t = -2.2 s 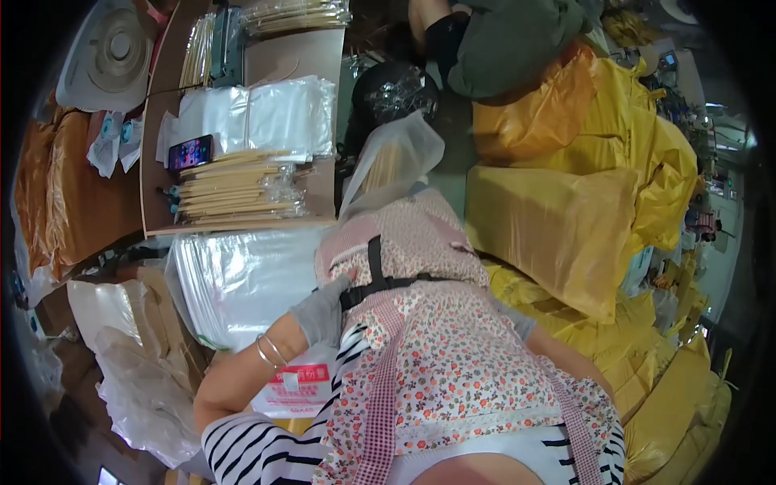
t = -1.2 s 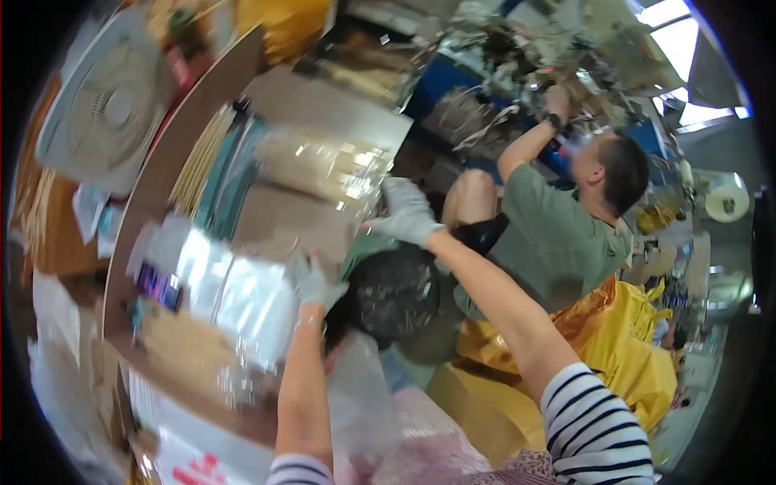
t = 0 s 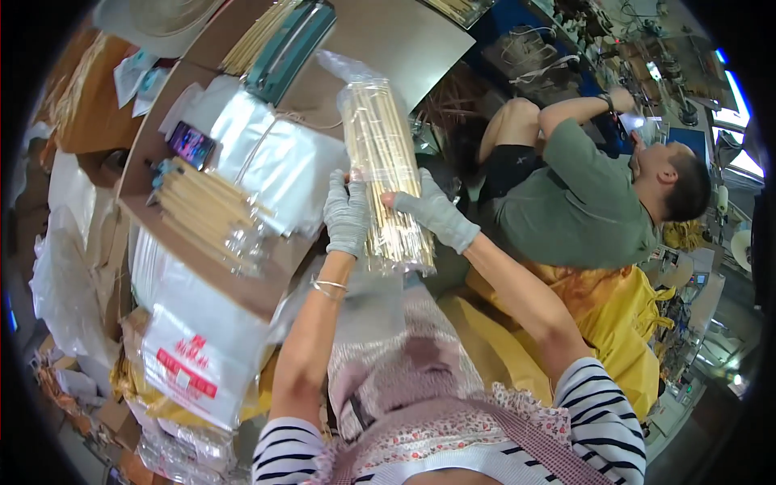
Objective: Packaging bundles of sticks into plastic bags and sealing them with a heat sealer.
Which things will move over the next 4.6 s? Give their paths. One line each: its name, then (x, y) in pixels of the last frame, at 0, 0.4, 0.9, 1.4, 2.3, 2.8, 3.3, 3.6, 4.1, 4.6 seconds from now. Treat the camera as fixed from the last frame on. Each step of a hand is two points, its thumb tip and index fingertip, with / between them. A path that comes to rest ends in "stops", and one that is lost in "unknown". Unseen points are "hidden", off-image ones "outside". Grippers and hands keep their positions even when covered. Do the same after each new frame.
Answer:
clear plastic bag of bamboo sticks: (381, 170) (355, 389) (260, 428) (269, 237) (358, 71) (364, 67) (354, 56) (339, 83) (350, 95) (346, 90)
left hand: (353, 175)/(351, 176) (306, 328)/(301, 313) (183, 365)/(198, 350) (124, 123)/(172, 141) (297, 62)/(294, 75) (298, 47)/(293, 62) (358, 78)/(335, 66) (325, 76)/(320, 75) (328, 83)/(323, 86) (340, 84)/(342, 93)
right hand: (387, 198)/(401, 174) (373, 351)/(368, 331) (361, 379)/(372, 383) (488, 140)/(449, 125) (417, 56)/(409, 46) (427, 36)/(440, 39) outside outside outside (281, 36)/(258, 31)

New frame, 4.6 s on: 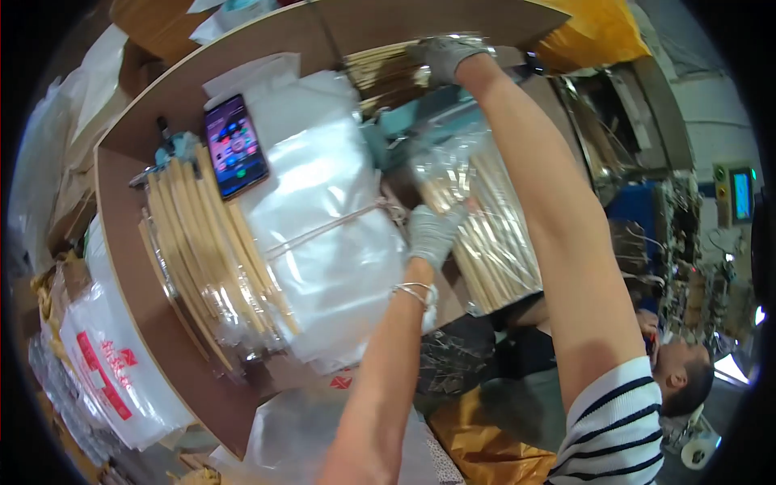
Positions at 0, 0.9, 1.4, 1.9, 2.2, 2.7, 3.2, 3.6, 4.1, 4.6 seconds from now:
clear plastic bag of bamboo sticks: (479, 218) (474, 223) (474, 245) outside outside hidden hidden outside outside outside
small bundle of wrapped sticks: hidden (405, 33) (543, 400) outside hidden hidden hidden hidden hidden hidden
left hand: (473, 202)/(460, 207) (467, 203)/(454, 201) (467, 221)/(450, 211) outside outside outside outside unknown
right hand: (438, 80)/(414, 50) (424, 36)/(419, 32) (556, 347)/(546, 357) outside unknown

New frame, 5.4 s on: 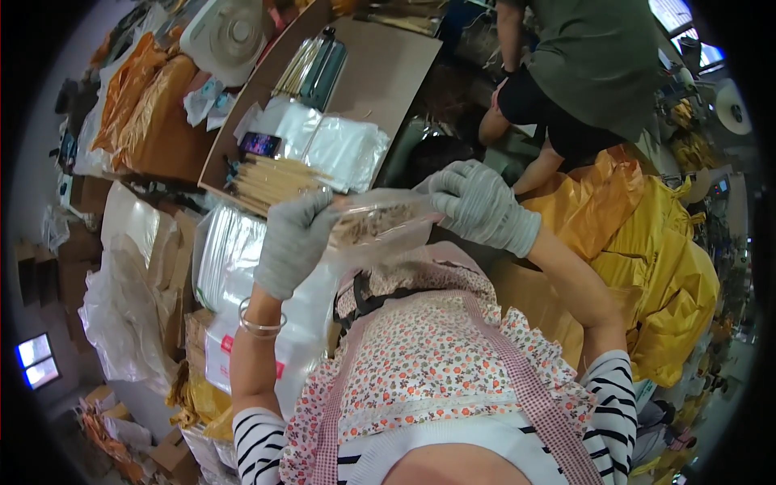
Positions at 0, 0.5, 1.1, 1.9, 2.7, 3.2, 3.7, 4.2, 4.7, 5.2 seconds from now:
clear plastic bag of bamboo sticks: (378, 224) (395, 245) (369, 187) (367, 83) (373, 81) (362, 82) (371, 68) (363, 92) (360, 87) (362, 84)
left hand: (338, 209)/(343, 204) (367, 267)/(372, 242) (379, 232)/(316, 151) (369, 86)/(369, 86) (364, 81)/(363, 82) (352, 80)/(352, 81) (347, 68)/(352, 68) (350, 87)/(354, 87) stops
right hand: (436, 222)/(435, 199) (416, 210)/(420, 202) (404, 169)/(393, 160) (331, 26)/(336, 27) (339, 30)/(337, 28) (313, 18)/(309, 19) (317, 10)/(312, 13) (322, 28)/(321, 28) (319, 17)/(316, 16) (330, 29)/(327, 28)

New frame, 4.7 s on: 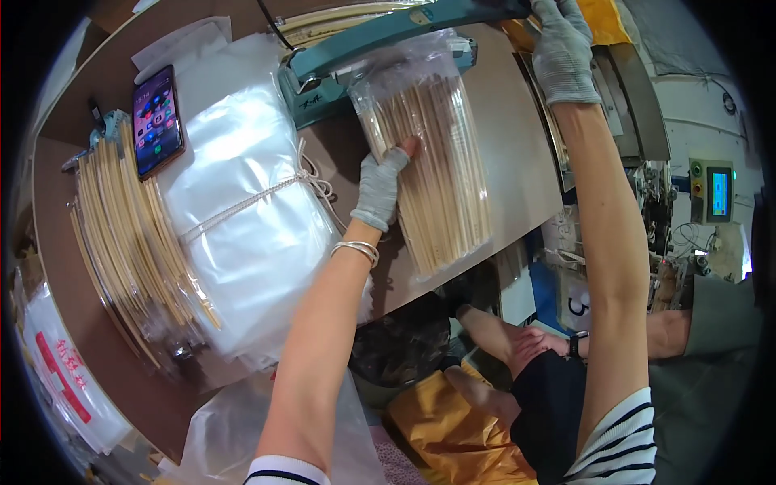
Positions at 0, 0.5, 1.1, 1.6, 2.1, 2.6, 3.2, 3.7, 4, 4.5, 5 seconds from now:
clear plastic bag of bamboo sticks: (427, 160) (435, 160) (415, 185) outside outside (289, 483) (245, 461) (254, 452) (259, 446) (269, 435) (300, 460)
teal heat sealer with lever: (376, 48) (379, 51) (397, 55) stops
large translucent bag with red print: (267, 430) (267, 430) (267, 430) (267, 430) (264, 415) (282, 433) (275, 458) (303, 459) (310, 434) (298, 456) (299, 452)
left hand: (410, 141)/(412, 139) (421, 137)/(416, 133) (397, 178)/(402, 169) outside/(375, 465) (210, 443)/(208, 428) (240, 462)/(228, 447) (224, 469)/(217, 458) outside outside (220, 438)/(210, 436) (224, 456)/(218, 441)
right hand: outside (501, 23)/(498, 17) (494, 111)/(532, 95) outside/(442, 450) outside outside/(289, 480) (256, 462)/(226, 448) (287, 427)/(288, 405) (269, 376)/(268, 354) outside/(340, 471) outside

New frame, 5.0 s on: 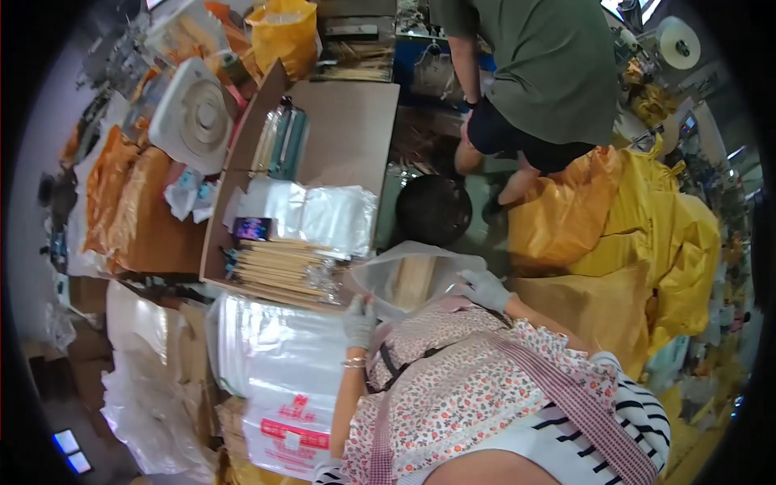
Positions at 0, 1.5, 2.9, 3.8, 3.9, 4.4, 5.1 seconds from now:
large bunch of wrapped sticks: (355, 58) (355, 58) (355, 58) (355, 58) (347, 70) (346, 80) (329, 106)
loose pair of bamboo sticks: hidden hidden hidden hidden hidden (338, 68) (310, 83)
left hand: (373, 300)/(368, 298) (384, 332)/(378, 329) (364, 327)/(364, 322) (348, 154)/(329, 149) (347, 136)/(324, 129) (333, 102)/(314, 118) (341, 125)/(310, 136)
right hand: (463, 288)/(461, 273) (457, 294)/(462, 288) (455, 257)/(456, 248) (357, 75)/(364, 61) (359, 74)/(366, 60) (345, 83)/(354, 81) (332, 92)/(340, 91)

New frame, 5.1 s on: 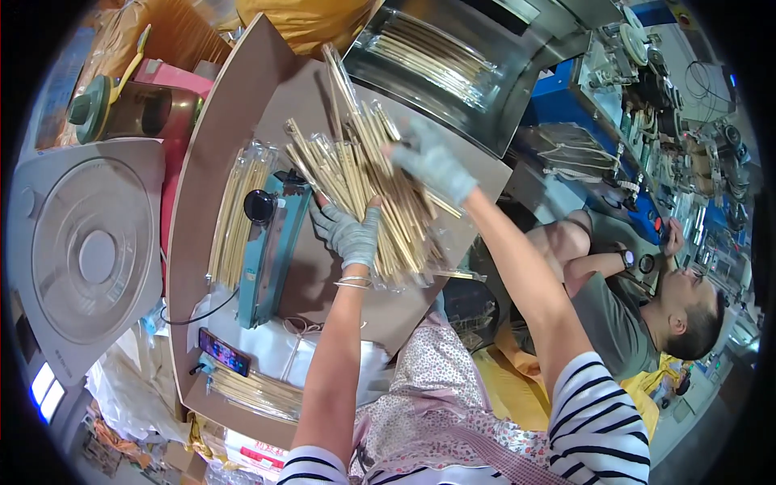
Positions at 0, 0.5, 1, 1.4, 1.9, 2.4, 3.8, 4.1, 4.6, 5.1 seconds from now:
large bunch of wrapped sticks: (370, 194) (375, 197) (382, 186) (377, 192) (377, 192) (380, 189) (387, 192) (354, 214) (369, 211) (363, 252)
loose pair of bamboo sticks: (343, 87) (348, 97) (547, 139) (548, 257) hidden hidden hidden hidden hidden hidden
wrapped pair of bamboo sticks: (458, 275) (458, 275) (458, 275) (458, 275) (432, 272) (508, 234) hidden hidden hidden hidden
clear plastic stick wrapper: hidden hidden hidden hidden hidden (313, 181) (301, 177) (532, 121) hidden hidden
left hand: (381, 201)/(318, 198) (382, 206)/(315, 196) (380, 202)/(314, 196) (336, 239)/(308, 234) (341, 241)/(301, 246) (384, 207)/(329, 216) (345, 238)/(349, 228) (552, 163)/(522, 151) (372, 201)/(312, 190) (356, 250)/(343, 226)
right hand: (386, 156)/(404, 123) (368, 126)/(376, 122) (506, 179)/(507, 169) (530, 270)/(530, 268) (458, 269)/(470, 249) (537, 285)/(532, 273) (420, 201)/(446, 155) (387, 223)/(415, 179) (374, 216)/(412, 182) (360, 249)/(357, 222)

